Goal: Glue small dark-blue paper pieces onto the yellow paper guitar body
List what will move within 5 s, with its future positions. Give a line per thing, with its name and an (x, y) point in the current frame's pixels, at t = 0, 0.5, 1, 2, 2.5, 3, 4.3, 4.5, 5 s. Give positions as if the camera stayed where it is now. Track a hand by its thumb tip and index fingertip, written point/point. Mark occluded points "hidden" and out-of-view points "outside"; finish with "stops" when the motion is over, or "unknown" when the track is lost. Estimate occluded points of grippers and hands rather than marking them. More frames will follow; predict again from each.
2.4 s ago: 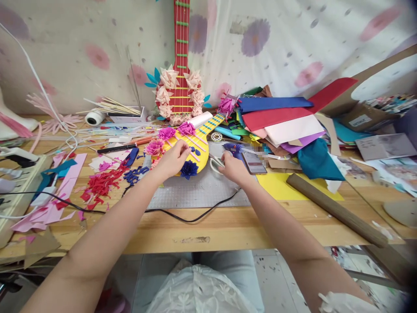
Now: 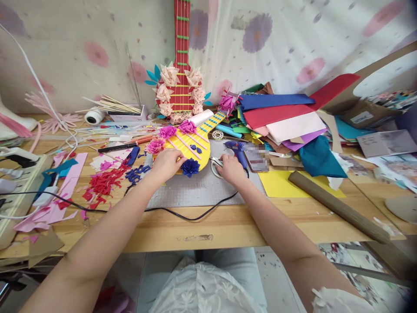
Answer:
left hand: (186, 158)/(182, 162) (180, 149)/(177, 158) (137, 138)/(144, 135) (130, 167)/(128, 158) (133, 164)/(129, 163) (135, 162)/(136, 161) (142, 158)/(132, 146) (129, 149)/(127, 142) (158, 138)/(158, 145)
right hand: (216, 166)/(221, 160) (219, 165)/(224, 167) (221, 167)/(225, 163) (222, 161)/(222, 158) (222, 162)/(221, 161) (222, 162)/(222, 162) (203, 155)/(198, 149) (206, 153)/(200, 149) (214, 149)/(209, 147)

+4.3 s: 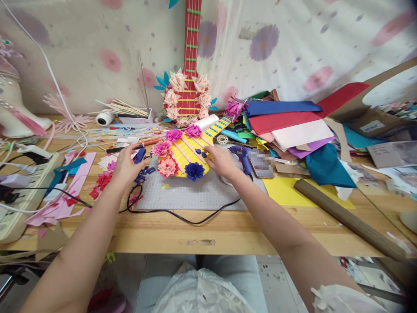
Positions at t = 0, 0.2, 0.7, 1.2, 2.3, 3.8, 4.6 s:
small dark-blue paper piece: (204, 155) (204, 155) (204, 155) (203, 155) (218, 167) (192, 155) (191, 155)
left hand: (148, 159)/(139, 147) (136, 150)/(135, 144) (164, 140)/(164, 147) (175, 152)/(176, 142) (223, 173)/(218, 167) (191, 156)/(186, 152) (190, 156)/(185, 150)
right hand: (208, 158)/(202, 153) (211, 157)/(205, 153) (218, 153)/(213, 152) (213, 163)/(203, 153) (221, 167)/(226, 157) (192, 153)/(194, 148) (190, 151)/(193, 146)

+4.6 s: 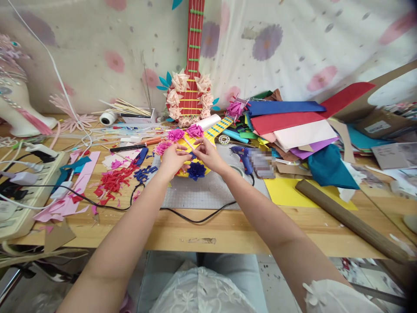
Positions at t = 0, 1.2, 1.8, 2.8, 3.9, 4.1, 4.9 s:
left hand: (193, 156)/(187, 150) (198, 151)/(197, 144) (191, 147)/(190, 139) (197, 149)/(193, 146) (191, 150)/(188, 143) (191, 149)/(187, 141) (188, 150)/(184, 145)
right hand: (192, 150)/(195, 146) (206, 150)/(206, 145) (204, 152)/(204, 149) (197, 150)/(200, 145) (208, 152)/(206, 147) (211, 152)/(207, 150) (228, 159)/(227, 164)

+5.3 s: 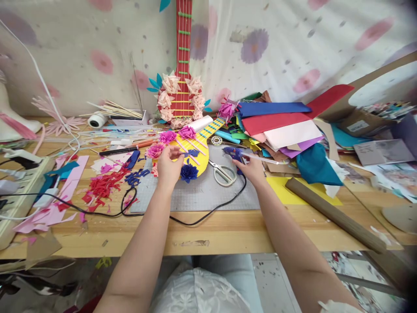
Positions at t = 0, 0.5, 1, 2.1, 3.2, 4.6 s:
blue hot glue gun: (236, 155) (230, 149) (213, 155) stops
left hand: (184, 155)/(179, 150) (184, 159)/(176, 153) (182, 158)/(171, 152) stops
right hand: (234, 160)/(240, 160) (223, 154)/(223, 159) (207, 163)/(210, 165) (207, 163)/(209, 164) stops

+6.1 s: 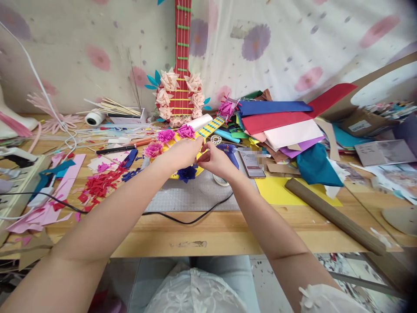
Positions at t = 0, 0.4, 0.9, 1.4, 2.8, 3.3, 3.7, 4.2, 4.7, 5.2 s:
small dark-blue paper piece: hidden (203, 155) (195, 161) (190, 165) (189, 166) (187, 164) (187, 162) hidden hidden hidden
small dark-blue paper piece: hidden (192, 152) (192, 152) (192, 152) (192, 152) (192, 152) (190, 152) (184, 153) (181, 154) (178, 159)
left hand: (195, 161)/(201, 149) (194, 153)/(199, 147) (195, 180)/(197, 173) (189, 181)/(193, 176) (187, 181)/(193, 177) (187, 180)/(193, 177) (179, 173)/(184, 170) (175, 155)/(174, 154) (183, 153)/(176, 152) (179, 159)/(165, 154)
right hand: (198, 164)/(201, 154) (204, 156)/(212, 152) (197, 162)/(203, 158) (193, 166)/(198, 162) (198, 172)/(197, 163) (195, 172)/(194, 163) (190, 157)/(193, 153) (183, 150)/(193, 147) (190, 153)/(200, 153) (227, 156)/(233, 155)

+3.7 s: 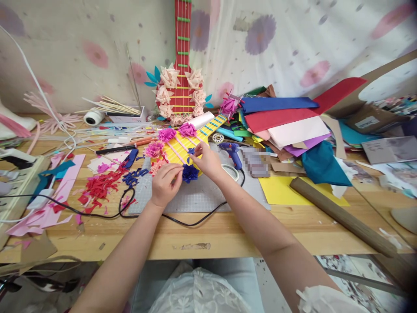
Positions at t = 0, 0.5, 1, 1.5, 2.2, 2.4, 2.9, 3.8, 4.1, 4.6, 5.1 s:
blue hot glue gun: (231, 150) (231, 150) (231, 150) (231, 150) (213, 152) (209, 153) (209, 153) (210, 153) (235, 143) (233, 153) (232, 156)
small dark-blue paper piece: (192, 151) (186, 153) (183, 154) (179, 159) (180, 162) (179, 161) (179, 162) (180, 161) (172, 161) (166, 165) (163, 167)
left hand: (181, 174)/(186, 170) (177, 155)/(175, 154) (185, 153)/(177, 152) (181, 159)/(166, 154) (179, 163)/(165, 156) (178, 163)/(164, 156) (179, 164)/(165, 156) (180, 162)/(165, 156) (174, 161)/(158, 157) (168, 165)/(155, 161) (166, 166)/(152, 163)
right hand: (192, 157)/(195, 153) (185, 149)/(195, 146) (192, 152)/(202, 152) (229, 155)/(236, 153) (206, 161)/(209, 160) (202, 163)/(203, 158) (202, 162)/(203, 158) (204, 162)/(205, 157) (227, 148)/(231, 153) (228, 160)/(237, 157) (200, 170)/(205, 163)

